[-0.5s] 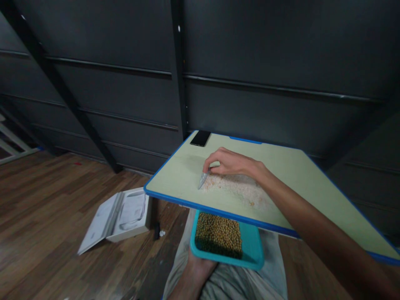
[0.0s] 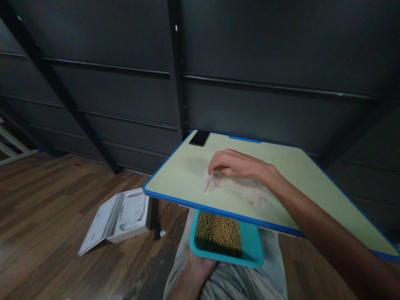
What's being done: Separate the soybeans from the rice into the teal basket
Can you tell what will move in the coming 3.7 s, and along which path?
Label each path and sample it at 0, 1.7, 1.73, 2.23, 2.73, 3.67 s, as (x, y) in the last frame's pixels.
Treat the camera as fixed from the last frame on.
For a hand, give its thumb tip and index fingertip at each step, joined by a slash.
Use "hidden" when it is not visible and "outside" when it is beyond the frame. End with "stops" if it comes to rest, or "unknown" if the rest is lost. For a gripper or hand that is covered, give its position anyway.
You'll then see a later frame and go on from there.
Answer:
clear plastic protractor: (208, 182) (223, 181) (224, 183) (221, 188) (221, 192) (214, 191)
left hand: (207, 226)/(210, 211) (207, 224)/(208, 219) (206, 224)/(207, 219) (202, 218)/(205, 213) unknown
right hand: (218, 172)/(209, 178) (230, 177)/(221, 173) (229, 177)/(221, 174) (226, 183)/(217, 179) (224, 187)/(213, 181) (216, 185)/(206, 181)

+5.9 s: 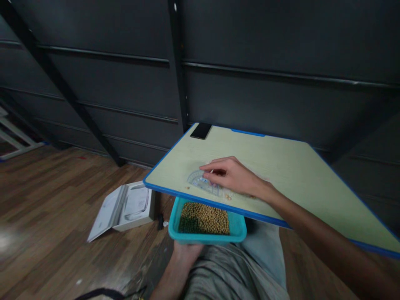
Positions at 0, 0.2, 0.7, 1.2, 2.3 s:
teal plastic basket: hidden (207, 220) (215, 225) (227, 233) hidden
clear plastic protractor: (203, 182) (197, 188) (218, 193) (222, 173) (226, 172)
right hand: (206, 177)/(197, 173) (199, 182)/(190, 178) (222, 188)/(210, 182) (225, 171)/(215, 168) (230, 168)/(221, 165)

